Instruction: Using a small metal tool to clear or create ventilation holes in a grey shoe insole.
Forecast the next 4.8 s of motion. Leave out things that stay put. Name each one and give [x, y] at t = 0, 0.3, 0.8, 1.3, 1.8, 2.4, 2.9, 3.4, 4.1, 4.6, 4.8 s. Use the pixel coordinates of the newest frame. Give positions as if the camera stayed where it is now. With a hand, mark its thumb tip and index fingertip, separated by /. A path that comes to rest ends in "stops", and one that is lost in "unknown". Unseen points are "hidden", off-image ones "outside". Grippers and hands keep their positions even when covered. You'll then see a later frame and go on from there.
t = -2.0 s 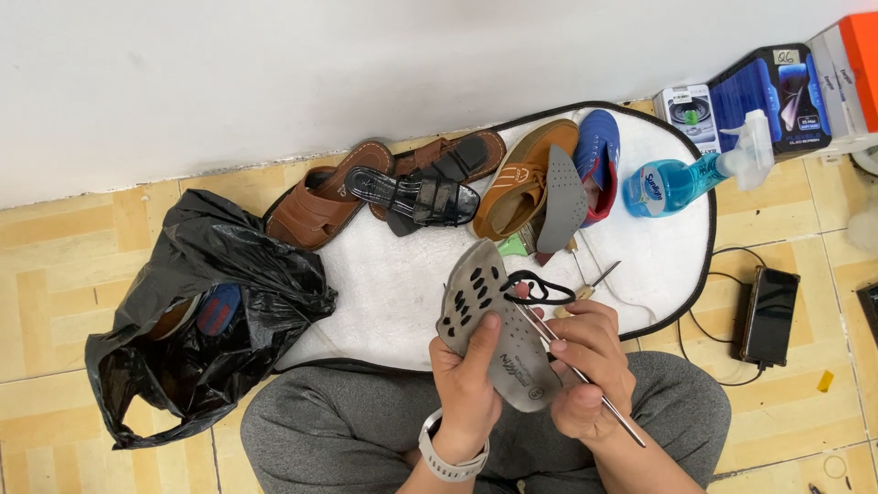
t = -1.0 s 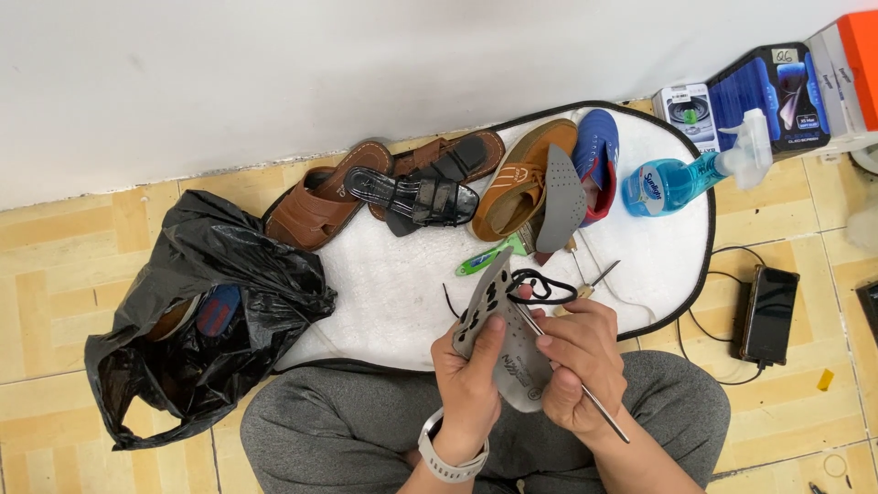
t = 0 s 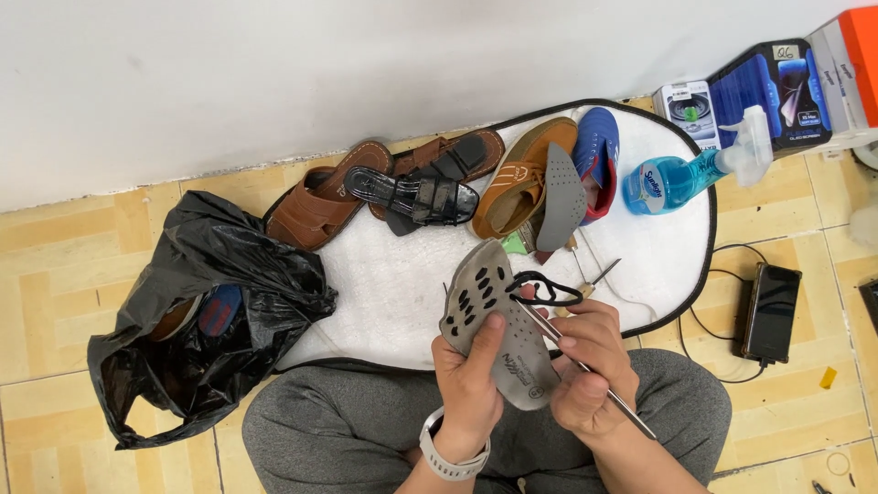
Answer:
left hand: [494, 325]/[500, 308] [496, 326]/[504, 318] [495, 325]/[502, 320] [498, 326]/[510, 328] [496, 326]/[504, 317] [492, 325]/[497, 305] [496, 327]/[506, 326] [497, 326]/[503, 310] [500, 327]/[506, 304] [498, 329]/[507, 314] [500, 327]/[511, 336]
right hand: [591, 374]/[564, 345] [584, 372]/[562, 347] [592, 376]/[563, 346] [573, 366]/[554, 344] [580, 372]/[558, 348] [586, 377]/[561, 348] [573, 369]/[555, 347] [591, 377]/[562, 346] [586, 375]/[559, 351] [590, 369]/[565, 346] [578, 368]/[560, 346]

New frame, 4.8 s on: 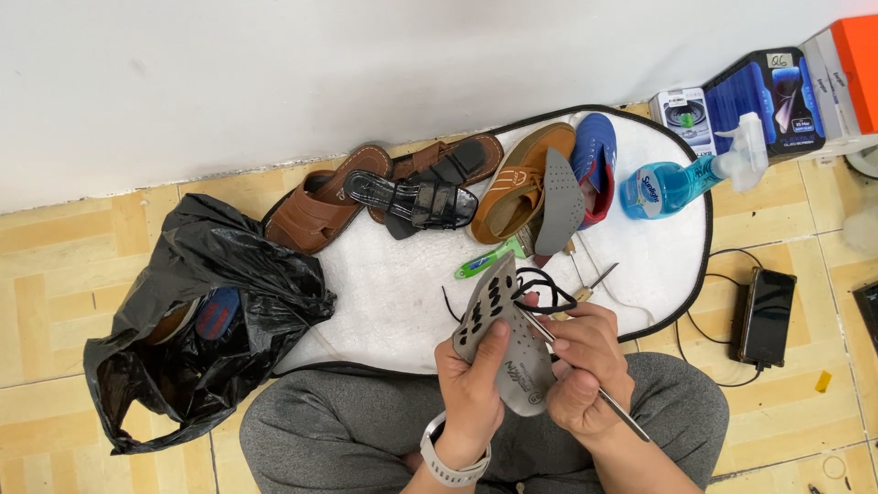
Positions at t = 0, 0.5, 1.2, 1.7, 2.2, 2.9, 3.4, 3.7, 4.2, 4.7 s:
metal tweezers: [582, 372] [586, 373] [578, 372] [582, 373] [597, 389] [598, 384] stops
left hand: [501, 330]/[512, 339] [501, 332]/[509, 314] [495, 328]/[499, 306] [501, 333]/[511, 318] [506, 342]/[509, 312] [509, 334]/[509, 302] [511, 328]/[518, 304] [501, 327]/[505, 307] [509, 328]/[508, 293] [505, 331]/[512, 307]
right hand: [580, 371]/[562, 350] [595, 377]/[570, 349] [588, 382]/[559, 353] [584, 376]/[562, 352] [605, 396]/[575, 366] [607, 389]/[580, 359] [589, 378]/[569, 352] [607, 388]/[578, 356] [596, 383]/[573, 360] [593, 378]/[575, 356]

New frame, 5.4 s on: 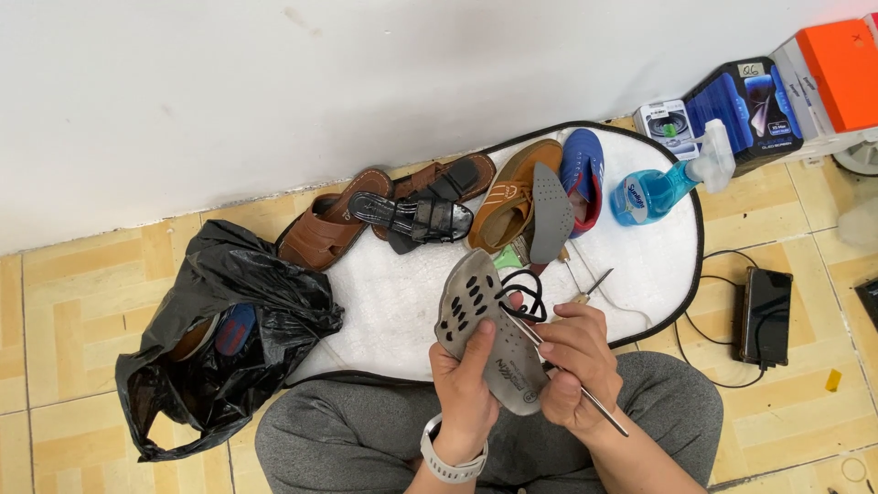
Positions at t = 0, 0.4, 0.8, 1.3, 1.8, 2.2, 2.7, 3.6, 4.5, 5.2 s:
right hand: [562, 371]/[545, 353] [563, 375]/[544, 354] [553, 364]/[541, 350] [562, 373]/[546, 353] [568, 379]/[550, 356] [564, 371]/[550, 353] [572, 384]/[552, 357] [570, 388]/[553, 360] stops

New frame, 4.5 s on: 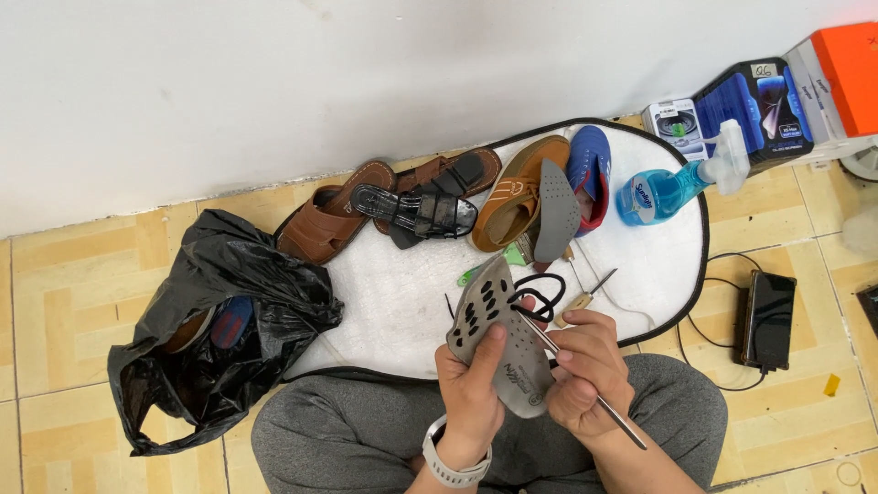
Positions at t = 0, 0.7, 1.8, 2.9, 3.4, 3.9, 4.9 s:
left hand: [499, 335]/[507, 318] [498, 336]/[506, 319] [497, 337]/[505, 329] [501, 335]/[504, 304] [500, 332]/[506, 299] [498, 329]/[500, 297] [498, 334]/[506, 317]

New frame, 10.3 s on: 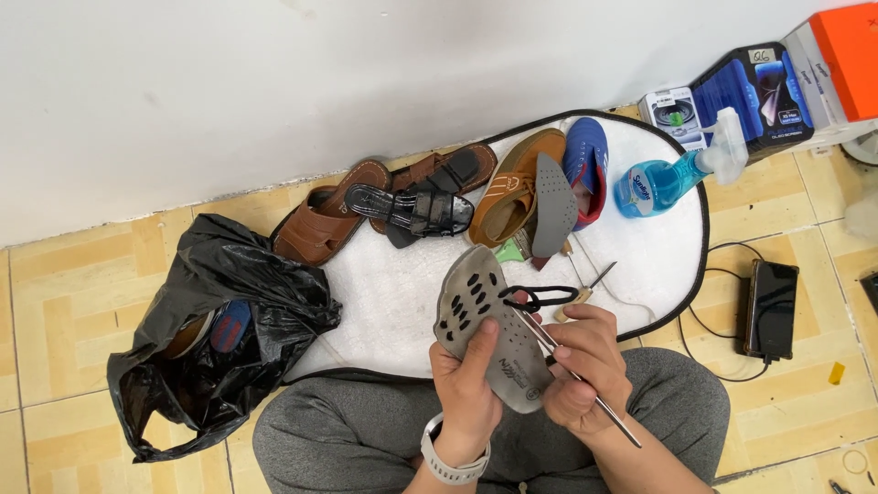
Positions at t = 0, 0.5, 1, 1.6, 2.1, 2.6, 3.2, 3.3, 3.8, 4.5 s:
grey perforated insole with logo: [491, 329] [495, 334] [488, 332] [472, 348] [436, 329] [382, 321] [461, 339] [468, 337] [490, 334] [488, 338]
metal tweezers: [575, 376] [575, 376] [573, 380] [585, 355] [777, 354] [702, 336] [641, 322] [641, 349] [580, 344] [588, 357]
black shoelace: [538, 296] [542, 302] [534, 299] [535, 329] [599, 320] [593, 305] [520, 316] [522, 316] [522, 301] [516, 299]
left hand: [492, 329]/[491, 302] [498, 330]/[501, 297] [490, 326]/[493, 294] [468, 334]/[479, 296] [430, 319]/[440, 287] [375, 313]/[386, 290] [457, 327]/[463, 296] [466, 327]/[473, 297] [484, 328]/[489, 303] [482, 329]/[484, 302]
right hand: [583, 392]/[559, 356] [576, 388]/[558, 355] [576, 385]/[554, 361] [546, 341]/[551, 319] [748, 358]/[741, 356] [846, 361]/[819, 360] [633, 298]/[582, 308] [641, 339]/[577, 332] [535, 352]/[532, 335] [547, 348]/[539, 334]

